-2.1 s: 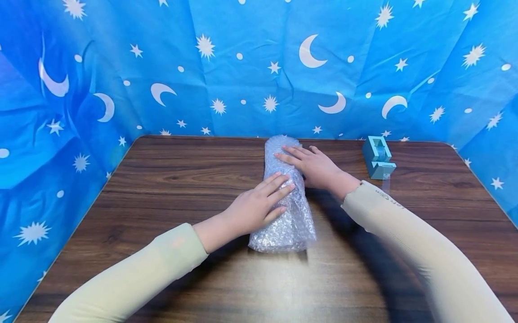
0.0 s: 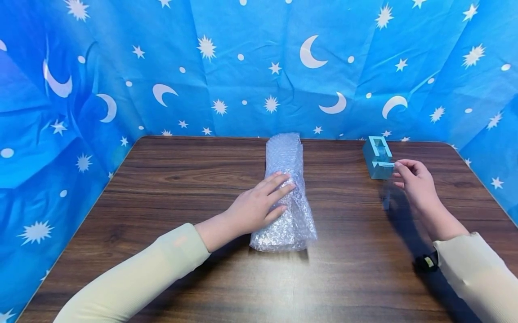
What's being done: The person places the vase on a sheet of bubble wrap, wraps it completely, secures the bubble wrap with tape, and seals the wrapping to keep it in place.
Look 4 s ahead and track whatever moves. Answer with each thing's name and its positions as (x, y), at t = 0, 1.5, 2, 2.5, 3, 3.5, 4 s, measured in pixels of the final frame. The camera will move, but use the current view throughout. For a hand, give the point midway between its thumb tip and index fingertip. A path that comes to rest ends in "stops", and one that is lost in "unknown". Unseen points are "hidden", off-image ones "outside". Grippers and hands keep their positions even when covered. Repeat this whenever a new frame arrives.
strip of clear tape: (388, 183) hidden hidden (376, 186) (359, 175) (330, 164) (300, 164)

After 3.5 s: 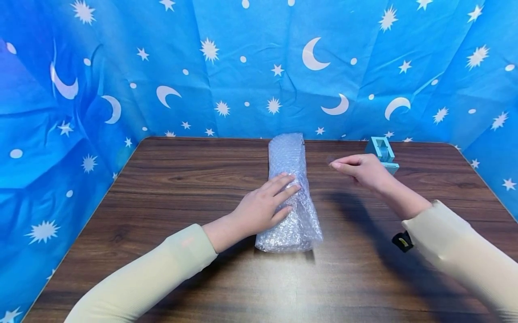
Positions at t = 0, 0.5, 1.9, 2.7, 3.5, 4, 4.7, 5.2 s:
strip of clear tape: (332, 165) (303, 165) (286, 168) (288, 170) (289, 169) (293, 170) (296, 171) (297, 174)
right hand: (319, 165) (291, 163) (271, 165) (276, 172) (271, 168) (285, 168) (293, 169) (293, 175)

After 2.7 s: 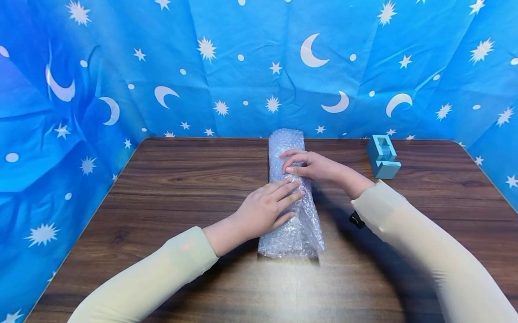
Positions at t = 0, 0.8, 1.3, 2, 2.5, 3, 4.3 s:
strip of clear tape: (288, 170) (289, 168) (294, 169) (296, 170) stops
right hand: (275, 172) (270, 168) (284, 168) (293, 169) (293, 174) (293, 177) unknown

